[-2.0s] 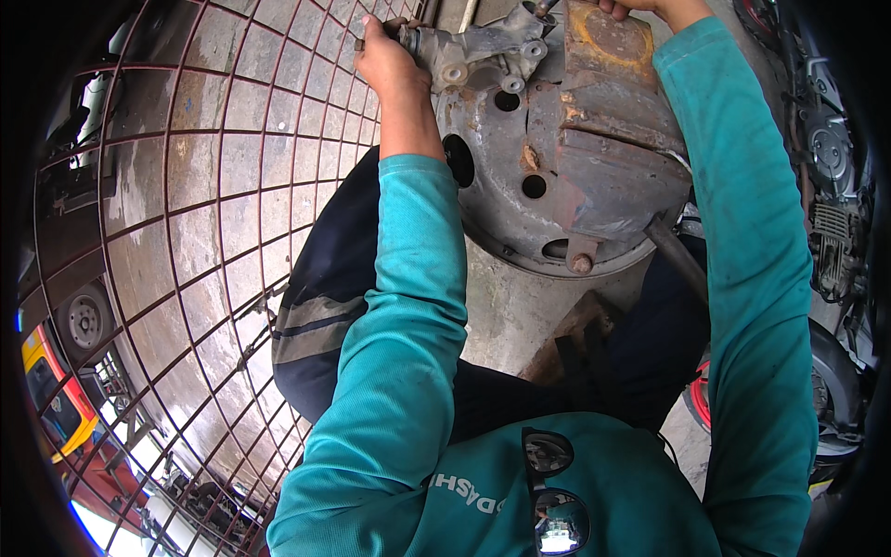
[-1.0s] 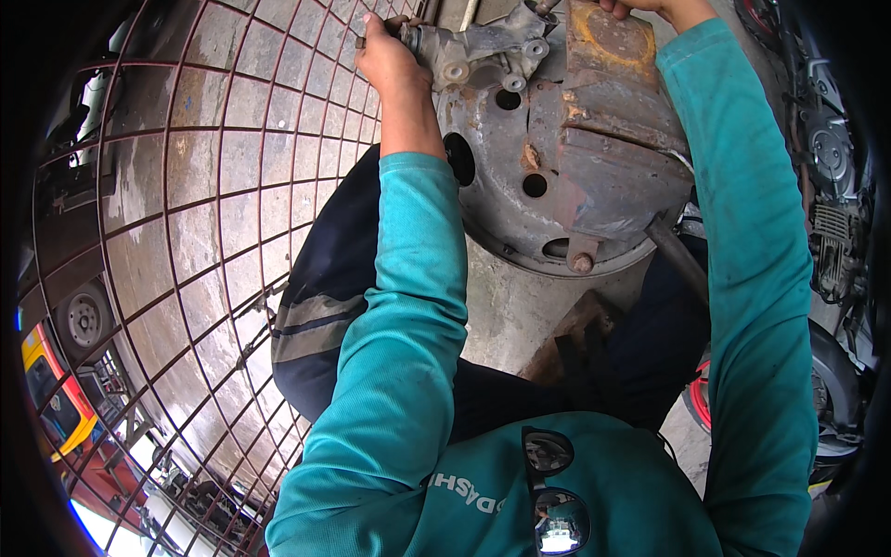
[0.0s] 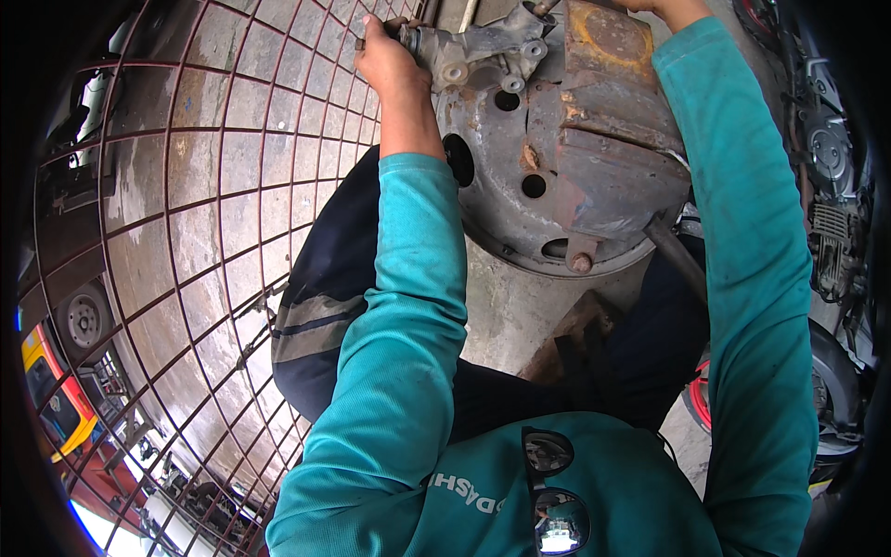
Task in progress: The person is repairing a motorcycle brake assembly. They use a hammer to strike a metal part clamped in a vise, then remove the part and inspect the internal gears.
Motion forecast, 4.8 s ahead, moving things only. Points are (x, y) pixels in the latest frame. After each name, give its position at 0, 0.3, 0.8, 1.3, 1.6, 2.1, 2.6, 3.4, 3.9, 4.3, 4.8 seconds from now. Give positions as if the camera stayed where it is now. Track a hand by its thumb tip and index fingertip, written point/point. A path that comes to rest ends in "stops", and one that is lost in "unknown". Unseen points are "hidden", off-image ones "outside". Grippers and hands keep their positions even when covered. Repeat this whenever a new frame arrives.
grey cast metal gear housing with shaft: (482, 47) (483, 47) (482, 48) (482, 47) (482, 48) (483, 47) (483, 47) (482, 48) (482, 48) (484, 48) (503, 49)

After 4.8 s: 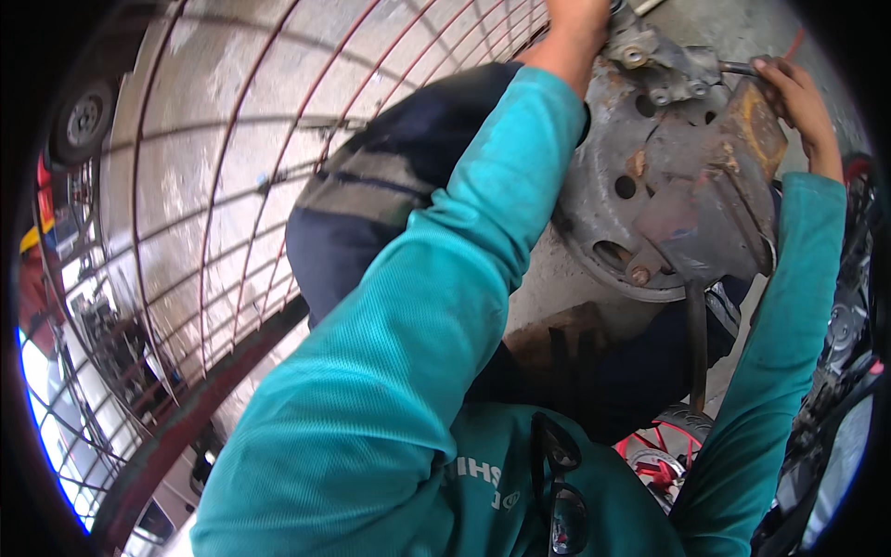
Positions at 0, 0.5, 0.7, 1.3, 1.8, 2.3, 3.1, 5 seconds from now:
grey cast metal gear housing with shaft: (664, 63) (633, 69) (628, 63) (655, 76) (656, 67) (668, 73) (682, 13) (694, 30)
left hand: outside outside outside (549, 1)/(580, 13) outside/(584, 5) (636, 68)/(607, 6) outside (652, 7)/outside
right hand: (752, 53)/(754, 66) (736, 76)/(747, 97) (734, 74)/(745, 96) (757, 45)/(764, 56) (755, 43)/(758, 51) (756, 49)/(757, 53) unknown

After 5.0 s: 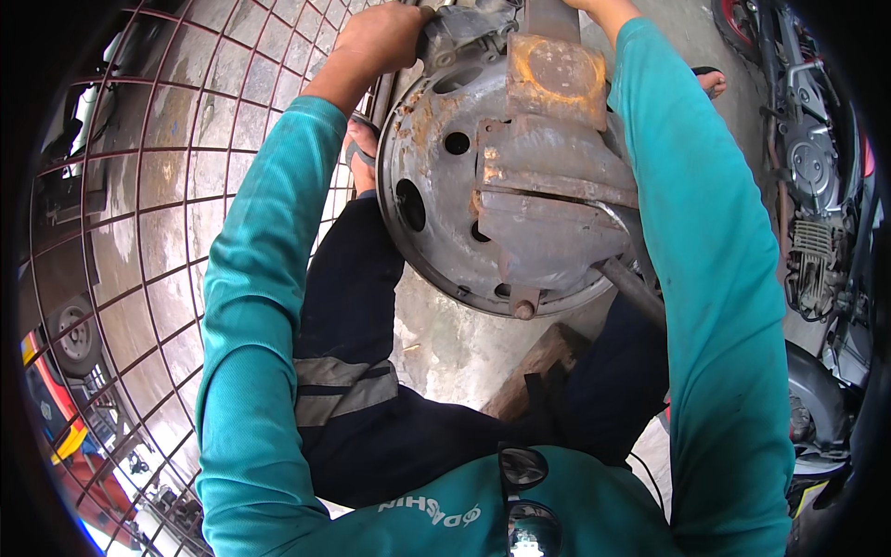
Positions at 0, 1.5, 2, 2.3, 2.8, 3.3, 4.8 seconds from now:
left hand: (420, 40)/(424, 24) (402, 49)/(435, 17) (415, 40)/(435, 13) (413, 40)/(436, 13) (424, 37)/(427, 23) (422, 33)/(432, 18) (416, 31)/(434, 12)

